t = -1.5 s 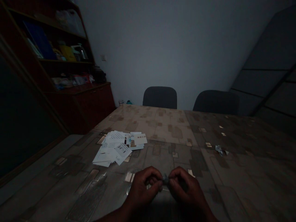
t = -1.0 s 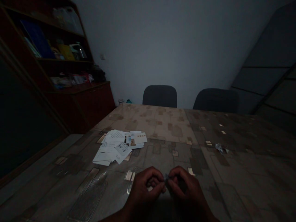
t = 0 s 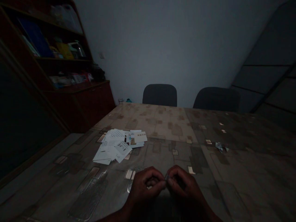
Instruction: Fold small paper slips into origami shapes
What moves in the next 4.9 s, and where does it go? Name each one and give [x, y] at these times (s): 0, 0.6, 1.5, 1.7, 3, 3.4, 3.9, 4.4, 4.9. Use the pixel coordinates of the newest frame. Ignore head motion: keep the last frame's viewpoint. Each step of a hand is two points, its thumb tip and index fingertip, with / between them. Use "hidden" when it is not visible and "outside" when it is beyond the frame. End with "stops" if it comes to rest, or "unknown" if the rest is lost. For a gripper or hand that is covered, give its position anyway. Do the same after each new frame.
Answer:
left hand: [164, 182]/[163, 183] [164, 182]/[169, 179] [164, 182]/[168, 182] [167, 187]/[169, 176] [166, 185]/[165, 182] [164, 183]/[162, 184] [166, 182]/[164, 180] [165, 180]/[165, 178] [165, 183]/[165, 185]

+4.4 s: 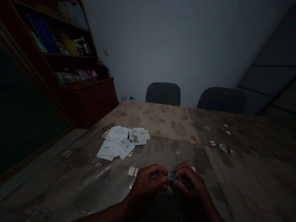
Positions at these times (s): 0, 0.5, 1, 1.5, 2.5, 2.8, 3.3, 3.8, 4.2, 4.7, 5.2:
small folded paper origami piece: [171, 176] [171, 179] [174, 181] [171, 183] [169, 184] [170, 186] [170, 186] [169, 187] [168, 190] [168, 184] [168, 185]
left hand: [168, 179]/[168, 177] [168, 182]/[168, 184] [173, 187]/[171, 182] [171, 185]/[171, 180] [163, 184]/[165, 187] [167, 184]/[166, 187] [170, 188]/[166, 186] [171, 189]/[166, 187] [170, 187]/[165, 187] [168, 180]/[164, 175] [167, 181]/[167, 182]
right hand: [175, 180]/[176, 184] [172, 180]/[175, 182] [173, 183]/[176, 185] [172, 188]/[174, 190] [169, 189]/[174, 192] [170, 190]/[174, 193] [170, 189]/[173, 193] [169, 192]/[172, 194] [169, 191]/[173, 194] [171, 186]/[174, 189] [170, 187]/[173, 190]

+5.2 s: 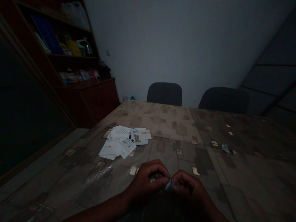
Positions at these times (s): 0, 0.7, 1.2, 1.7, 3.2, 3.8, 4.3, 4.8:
small folded paper origami piece: [170, 186] [171, 181] [171, 177] stops
left hand: [169, 181]/[169, 182] [169, 181]/[167, 178] [171, 182]/[166, 181] [172, 183]/[166, 181] [166, 181]/[166, 180] [167, 182]/[165, 180] [166, 183]/[164, 180] [165, 181]/[165, 177]
right hand: [172, 187]/[175, 191] [173, 182]/[175, 185] [175, 180]/[176, 178] [176, 179]/[175, 181] [173, 181]/[174, 187] [174, 183]/[174, 188] [174, 181]/[173, 187] [179, 180]/[177, 184]

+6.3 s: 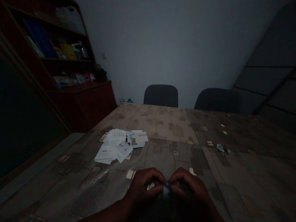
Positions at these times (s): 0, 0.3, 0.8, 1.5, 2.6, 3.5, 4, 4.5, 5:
small folded paper origami piece: [166, 189] [167, 191] [167, 192] [168, 190] [166, 192] [169, 194] [168, 192] [168, 194] [168, 195]
left hand: [163, 186]/[165, 186] [164, 186]/[165, 189] [167, 188]/[168, 191] [166, 188]/[165, 194] [163, 194]/[163, 191] [163, 193]/[166, 196] [160, 189]/[165, 193] [160, 193]/[164, 194] [160, 190]/[164, 196]
right hand: [171, 185]/[171, 187] [172, 185]/[170, 188] [172, 185]/[171, 188] [173, 184]/[172, 189] [177, 182]/[173, 189] [174, 183]/[172, 188] [173, 182]/[170, 187] [173, 185]/[168, 183] [173, 186]/[169, 188]

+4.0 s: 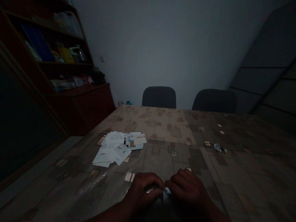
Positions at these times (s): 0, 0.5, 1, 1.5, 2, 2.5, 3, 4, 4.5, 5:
small folded paper origami piece: [166, 193] [167, 195] [166, 196] [166, 195] [162, 179] [163, 179] [164, 179] [165, 182] [164, 182] [164, 178]
left hand: [159, 190]/[163, 194] [159, 195]/[162, 196] [159, 191]/[162, 197] [161, 191]/[164, 197] [157, 179]/[160, 184] [158, 181]/[163, 183] [160, 180]/[161, 185] [162, 182]/[162, 187] [161, 181]/[161, 185] [159, 182]/[161, 184]
right hand: [171, 183]/[169, 188] [171, 185]/[166, 184] [171, 186]/[167, 189] [172, 188]/[168, 191] [172, 182]/[169, 188] [163, 189]/[163, 193] [167, 184]/[166, 190] [166, 184]/[164, 182] [166, 184]/[163, 183] [167, 183]/[164, 177]

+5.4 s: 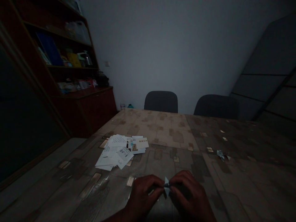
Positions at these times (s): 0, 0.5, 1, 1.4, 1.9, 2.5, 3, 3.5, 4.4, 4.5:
small folded paper origami piece: [166, 186] [179, 179] [180, 183] [188, 175] [243, 154] [234, 158] stops
left hand: [161, 187]/[164, 191] [160, 187]/[165, 190] [161, 188]/[166, 191] [161, 190]/[167, 194] [162, 190]/[166, 194] [162, 189]/[166, 195] [162, 190]/[166, 196] [151, 162]/[155, 164] [128, 164]/[131, 149] [127, 163]/[130, 149]
right hand: [174, 186]/[171, 187] [182, 178]/[182, 183] [183, 181]/[183, 185] [191, 173]/[189, 176] [241, 153]/[239, 154] [233, 157]/[236, 161] [244, 154]/[241, 153] [173, 184]/[173, 191] [152, 155]/[147, 150] [148, 153]/[144, 143]

